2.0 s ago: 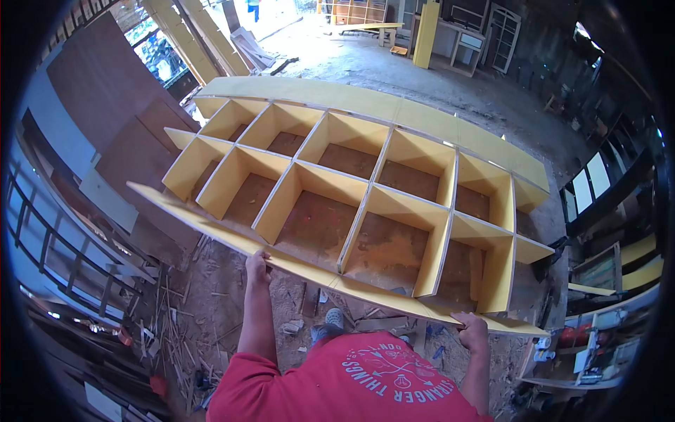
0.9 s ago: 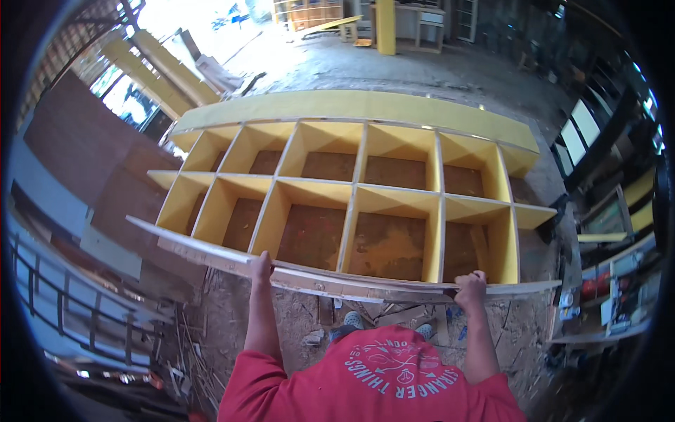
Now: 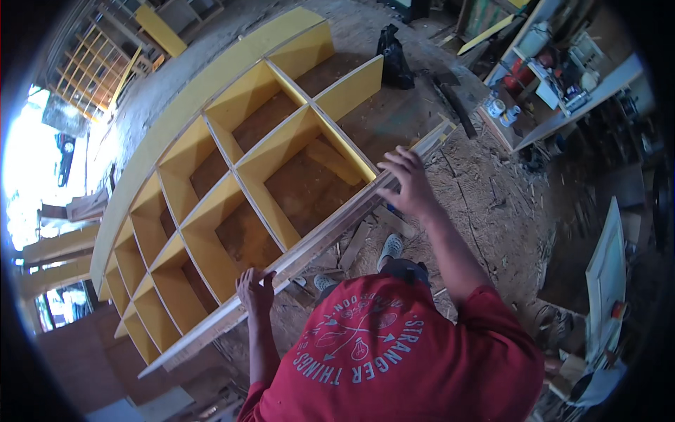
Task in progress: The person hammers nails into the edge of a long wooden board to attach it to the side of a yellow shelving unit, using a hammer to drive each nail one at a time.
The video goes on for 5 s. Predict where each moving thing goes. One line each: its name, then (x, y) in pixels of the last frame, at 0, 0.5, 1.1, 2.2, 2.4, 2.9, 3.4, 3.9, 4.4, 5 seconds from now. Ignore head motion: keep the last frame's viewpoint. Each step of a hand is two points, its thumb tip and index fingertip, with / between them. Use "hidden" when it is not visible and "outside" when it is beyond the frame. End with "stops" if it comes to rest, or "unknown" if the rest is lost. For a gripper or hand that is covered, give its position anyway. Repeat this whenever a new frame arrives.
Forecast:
long wooden board with yellow face: (276, 274) (281, 265) (277, 262) (301, 236) (295, 246) (295, 258) (288, 259) (288, 265) (288, 260) (299, 244)
black plastic bag: (394, 59) (394, 59) (394, 59) (392, 66) (394, 76) (394, 91) (410, 92) (407, 90) (413, 89) (413, 97)
left hand: (273, 274)/(261, 277) (278, 270)/(266, 269) (281, 270)/(270, 261) (375, 176)/(359, 191) (380, 172)/(360, 188) (375, 172)/(357, 192) (376, 165)/(357, 183) (376, 168)/(357, 186) (375, 168)/(357, 186) (372, 173)/(354, 186)
right hand: (381, 187)/(384, 166) (384, 182)/(381, 172) (389, 184)/(388, 177) (388, 50)/(383, 42) (386, 61)/(391, 47) (394, 86)/(392, 81) (413, 90)/(413, 90) (396, 90)/(394, 87) (396, 88)/(395, 90) (410, 89)/(405, 87)

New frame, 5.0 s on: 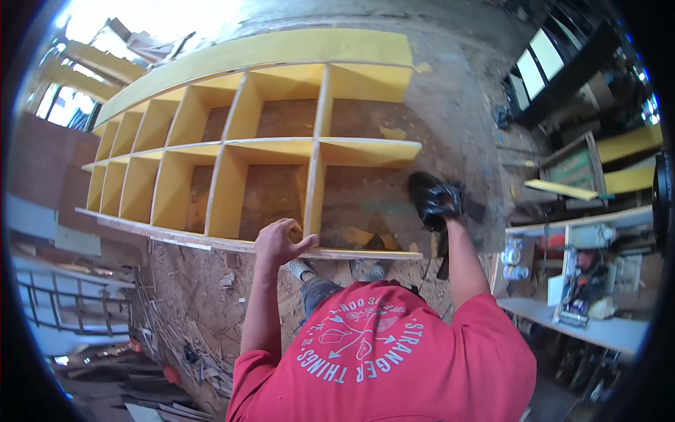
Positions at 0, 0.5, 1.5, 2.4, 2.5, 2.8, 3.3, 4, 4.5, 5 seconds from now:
long wooden board with yellow face: (216, 242) (236, 246) (213, 242) stops
bunch of nails: hidden (453, 212) (372, 209) stops
left hand: (315, 239)/(296, 235) (311, 239)/(293, 236) (319, 240)/(298, 235) (314, 237)/(298, 235) (310, 236)/(297, 234) (299, 243)/(299, 235) (309, 245)/(305, 233) (297, 227)/(296, 235) stops
right hand: (432, 192)/(431, 186) (458, 209)/(456, 206) (372, 205)/(369, 202) (372, 210)/(371, 205) (368, 211)/(366, 204) (327, 247)/(331, 244) (322, 244)/(327, 243) (322, 249)/(324, 243) (449, 223)/(458, 219) (495, 226)/(498, 230)

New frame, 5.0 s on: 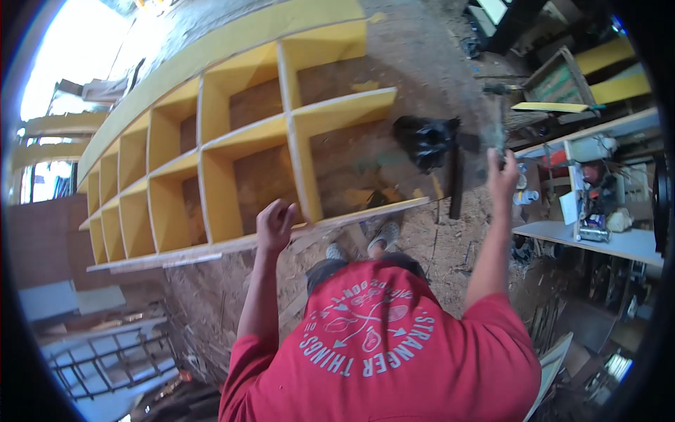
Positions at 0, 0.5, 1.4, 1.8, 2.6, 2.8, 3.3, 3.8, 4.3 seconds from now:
hammer: (500, 118) (431, 210) (447, 225) (431, 233) (336, 232) (337, 230) (358, 235) (362, 266) (347, 260)
left hand: (294, 207)/(287, 215) (311, 215)/(302, 214) (310, 214)/(305, 211) (306, 211)/(300, 210) (295, 217)/(292, 214) (318, 249)/(318, 249) (325, 232)/(329, 231) (323, 227)/(328, 230) (322, 225)/(328, 228)
right hand: (491, 150)/(496, 153) (434, 248)/(429, 246) (449, 248)/(444, 253) (423, 269)/(432, 257) (360, 268)/(354, 246) (361, 266)/(357, 243) (375, 269)/(381, 258) (387, 283)/(394, 269) (376, 272)/(372, 257)

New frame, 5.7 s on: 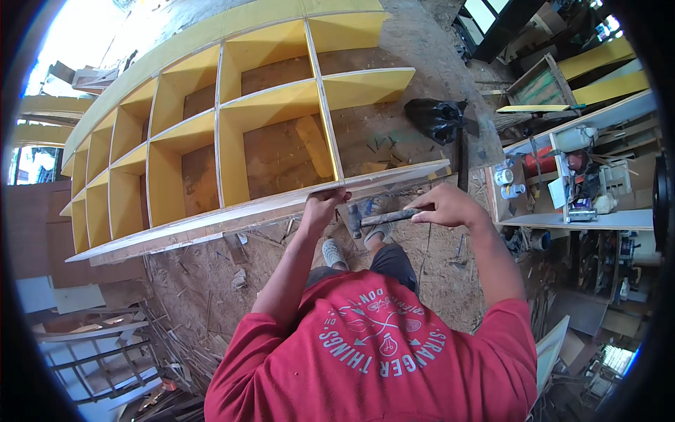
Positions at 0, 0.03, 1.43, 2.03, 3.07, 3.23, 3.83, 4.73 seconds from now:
hammer: (380, 218) (380, 215) (386, 152) (387, 154) (376, 201) (375, 201) (386, 210) (373, 227)
left hand: (343, 191)/(347, 194) (342, 191)/(346, 193) (348, 180)/(334, 189) (348, 167)/(330, 189) (347, 159)/(328, 184) (347, 159)/(330, 183) (353, 170)/(329, 183) (346, 161)/(325, 180)
right hand: (416, 225)/(410, 210) (418, 226)/(412, 211) (405, 180)/(410, 175) (404, 179)/(409, 176) (399, 221)/(402, 211) (397, 222)/(401, 212) (403, 234)/(413, 224) (403, 235)/(395, 222)

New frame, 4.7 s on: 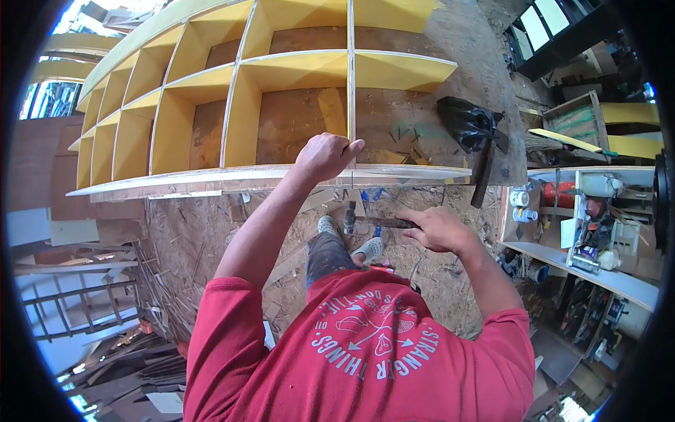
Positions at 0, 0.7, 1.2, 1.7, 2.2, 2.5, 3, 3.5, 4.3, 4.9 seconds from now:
hammer: (374, 220) (378, 240) (380, 225) (377, 208) (389, 237) (386, 230) (385, 232) (383, 242) (382, 231) (378, 231)
left hand: (363, 144)/(336, 159) (361, 143)/(335, 158) (362, 143)/(337, 158) (362, 140)/(336, 155) (362, 141)/(337, 156) (362, 141)/(338, 156) (362, 140)/(337, 154) (363, 140)/(336, 154) (362, 139)/(337, 152) (358, 126)/(338, 149)
right hand: (404, 237)/(399, 220) (410, 234)/(401, 225) (410, 231)/(405, 222) (409, 212)/(407, 202) (422, 231)/(417, 220) (421, 233)/(418, 223) (418, 228)/(415, 219) (417, 237)/(412, 227) (415, 229)/(409, 219) (418, 238)/(412, 224)

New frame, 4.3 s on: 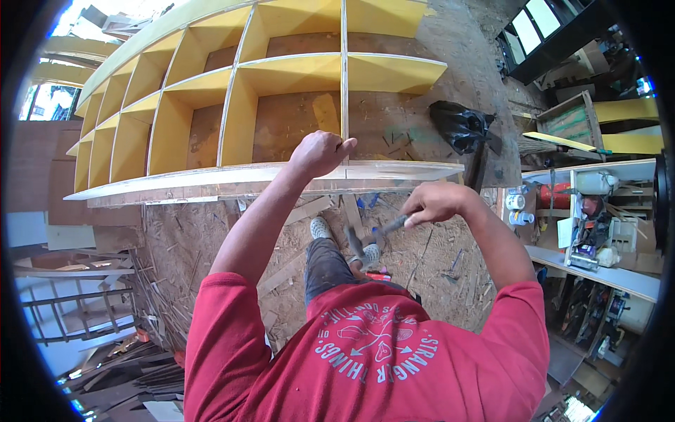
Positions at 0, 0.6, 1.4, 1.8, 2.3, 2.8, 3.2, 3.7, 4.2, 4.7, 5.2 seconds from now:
hammer: (377, 232) (372, 231) (373, 175) (374, 244) (370, 189) (376, 235) (365, 185) (383, 190) (376, 191) (446, 171) (468, 145)
left hand: (355, 141)/(331, 155) (351, 129)/(332, 151) (338, 122)/(333, 118) (358, 134)/(340, 122) (351, 131)/(340, 122) (346, 129)/(337, 122) (347, 128)/(337, 119) (331, 128)/(336, 118) (309, 133)/(315, 113) (328, 178)/(334, 146) (306, 178)/(313, 164)
right hand: (409, 229)/(403, 220) (413, 237)/(407, 224) (399, 200)/(405, 196) (401, 253)/(399, 240) (399, 199)/(406, 195) (404, 225)/(411, 226) (397, 207)/(399, 204) (410, 208)/(409, 208) (384, 209)/(395, 220) (422, 194)/(433, 203) (463, 169)/(468, 177)

